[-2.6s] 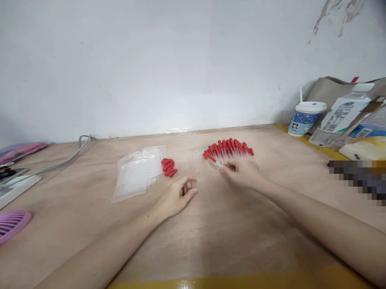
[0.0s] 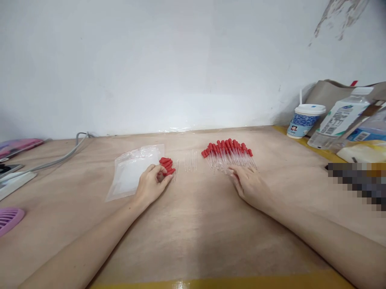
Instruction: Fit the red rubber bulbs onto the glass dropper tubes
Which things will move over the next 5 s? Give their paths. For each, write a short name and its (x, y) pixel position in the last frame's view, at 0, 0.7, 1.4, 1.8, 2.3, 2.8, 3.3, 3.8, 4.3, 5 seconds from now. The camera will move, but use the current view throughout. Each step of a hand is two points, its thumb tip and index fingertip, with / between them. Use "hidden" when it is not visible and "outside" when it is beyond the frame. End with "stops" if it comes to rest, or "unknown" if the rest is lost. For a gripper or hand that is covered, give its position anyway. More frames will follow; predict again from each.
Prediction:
glass dropper tube: (226, 169) (224, 174) (204, 186) (204, 185) (206, 192) (207, 187) (206, 191) (205, 192) (206, 192) (227, 167)
red rubber bulb: (164, 172) (192, 188) (191, 185) (191, 185) (196, 194) (192, 188) (192, 191) (192, 193) (193, 192) (226, 164)
left hand: (170, 174)/(167, 175) (187, 189)/(191, 185) (193, 186)/(195, 186) (195, 187)/(198, 187) (199, 196)/(201, 196) (196, 192)/(198, 187) (198, 195)/(199, 192) (199, 197)/(200, 194) (198, 195)/(200, 192) (196, 192)/(195, 193)
right hand: (233, 176)/(228, 170) (232, 180)/(226, 178) (213, 191)/(207, 189) (214, 190)/(207, 189) (215, 192)/(207, 193) (218, 191)/(212, 190) (216, 193)/(211, 194) (212, 194)/(209, 196) (212, 192)/(211, 198) (221, 166)/(222, 171)

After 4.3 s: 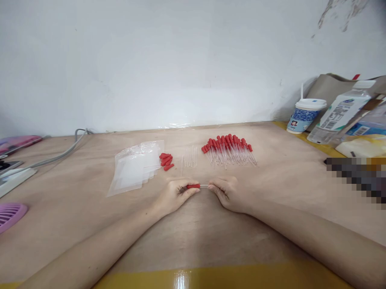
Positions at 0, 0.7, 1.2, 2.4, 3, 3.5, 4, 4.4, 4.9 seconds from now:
glass dropper tube: (206, 186) (227, 162) hidden hidden hidden hidden hidden hidden hidden
red rubber bulb: (193, 186) (226, 159) hidden hidden hidden hidden hidden hidden hidden
glass dropper tube: hidden hidden hidden (196, 177) (203, 179) (232, 160) (206, 177) (205, 178) (206, 182)
red rubber bulb: (169, 167) (169, 167) (169, 167) (169, 167) (186, 180) (192, 179) (193, 179) (193, 179) (195, 182)
left hand: (198, 190)/(201, 186) (196, 187)/(195, 187) (196, 191)/(192, 190) (171, 168)/(168, 167) (191, 179)/(191, 181) (196, 183)/(197, 181) (197, 182)/(198, 181) (198, 183)/(200, 183) (198, 184)/(201, 186)
right hand: (212, 187)/(210, 192) (221, 161)/(222, 166) (208, 151)/(212, 153) (201, 188)/(208, 186) (212, 179)/(214, 182) (232, 160)/(224, 159) (216, 178)/(211, 180) (214, 180)/(210, 184) (214, 180)/(208, 185)

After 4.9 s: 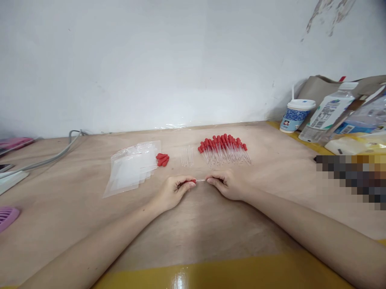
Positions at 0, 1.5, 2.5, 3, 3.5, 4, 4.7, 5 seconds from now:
glass dropper tube: (202, 181) (202, 183) (218, 149) hidden hidden hidden hidden hidden
red rubber bulb: (191, 181) (189, 183) (214, 138) hidden hidden hidden hidden hidden
glass dropper tube: hidden hidden hidden hidden (195, 157) (196, 156) (202, 156) (213, 163)
small pile of red rubber bulbs: (162, 160) (162, 160) (162, 160) (162, 160) (166, 157) (179, 157) stops
clear plastic zip bag: (149, 157) (149, 157) (149, 157) (149, 157) (151, 153) (162, 152) (156, 153) (156, 153)
left hand: (194, 183)/(197, 185) (195, 187)/(197, 183) (190, 181)/(191, 177) (189, 180)/(190, 178) (170, 156)/(170, 152) (179, 156)/(183, 153) (176, 156)/(173, 157) (181, 160)/(176, 161)
right hand: (209, 179)/(205, 184) (206, 182)/(206, 188) (219, 144)/(219, 151) (215, 146)/(217, 151) (198, 153)/(200, 155) (197, 154)/(201, 155) (208, 160)/(209, 160) (216, 166)/(218, 170)

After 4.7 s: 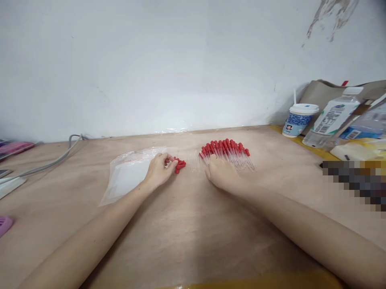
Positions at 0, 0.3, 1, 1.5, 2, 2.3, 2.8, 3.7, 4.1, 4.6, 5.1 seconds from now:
glass dropper tube: (204, 161) (215, 169) (211, 174) (204, 183) (205, 188) (205, 190) (207, 183) (205, 191) (203, 188) (218, 152) hidden
red rubber bulb: (172, 163) (173, 165) (191, 187) (191, 182) (192, 189) (192, 192) (191, 186) (192, 193) (190, 187) (212, 142) hidden
left hand: (177, 161)/(174, 162) (182, 165)/(177, 166) (194, 189)/(196, 186) (193, 185)/(195, 186) (196, 190)/(198, 191) (198, 194)/(199, 194) (196, 188)/(198, 187) (197, 196)/(200, 193) (194, 191)/(196, 183) (192, 191)/(195, 189) (193, 192)/(195, 189)
right hand: (210, 166)/(211, 166) (219, 173)/(220, 177) (219, 177)/(216, 177) (211, 187)/(210, 189) (211, 188)/(208, 192) (211, 189)/(208, 193) (215, 184)/(213, 186) (209, 190)/(213, 198) (209, 188)/(213, 194) (220, 154)/(220, 159) (208, 153)/(211, 158)

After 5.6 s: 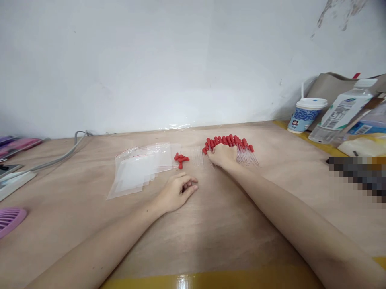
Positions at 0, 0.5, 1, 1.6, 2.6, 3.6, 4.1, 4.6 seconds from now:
glass dropper tube: (202, 157) (203, 158) (209, 171) (210, 175) (212, 169) (207, 180) (208, 183) (210, 180)
red rubber bulb: (180, 165) (180, 165) (180, 165) (180, 165) (190, 180) (194, 179) (196, 185) (195, 181)
left hand: (196, 186)/(199, 184) (196, 186)/(199, 184) (197, 186)/(200, 184) (183, 168)/(178, 168) (190, 183)/(192, 178) (199, 182)/(200, 183) (201, 188)/(203, 188) (200, 184)/(201, 181)
right hand: (211, 151)/(215, 155) (204, 155)/(208, 159) (210, 171)/(216, 174) (217, 177)/(220, 180) (220, 172)/(216, 169) (215, 182)/(209, 183) (215, 181)/(211, 185) (220, 181)/(218, 184)

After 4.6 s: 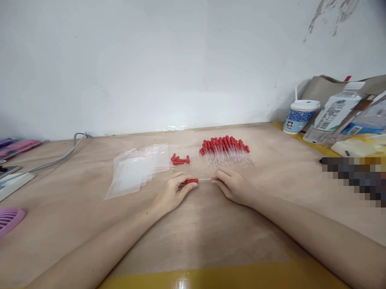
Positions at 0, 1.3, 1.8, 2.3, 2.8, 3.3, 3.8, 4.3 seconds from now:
glass dropper tube: (206, 180) (203, 185) (209, 174) (214, 154) hidden hidden hidden hidden
red rubber bulb: (191, 181) (191, 187) (199, 167) (208, 145) hidden hidden hidden hidden
glass dropper tube: hidden hidden hidden hidden (198, 158) (197, 159) (202, 153) (216, 168)
left hand: (196, 184)/(197, 182) (196, 189)/(199, 187) (190, 182)/(191, 177) (191, 183)/(193, 182) (191, 183)/(193, 182) (191, 183)/(193, 183) (188, 180)/(186, 184) (190, 161)/(184, 159)
right hand: (215, 181)/(214, 184) (207, 184)/(213, 193) (214, 177)/(215, 182) (216, 148)/(217, 154) (211, 150)/(215, 155) (200, 154)/(200, 155) (208, 158)/(208, 159) (224, 172)/(217, 169)

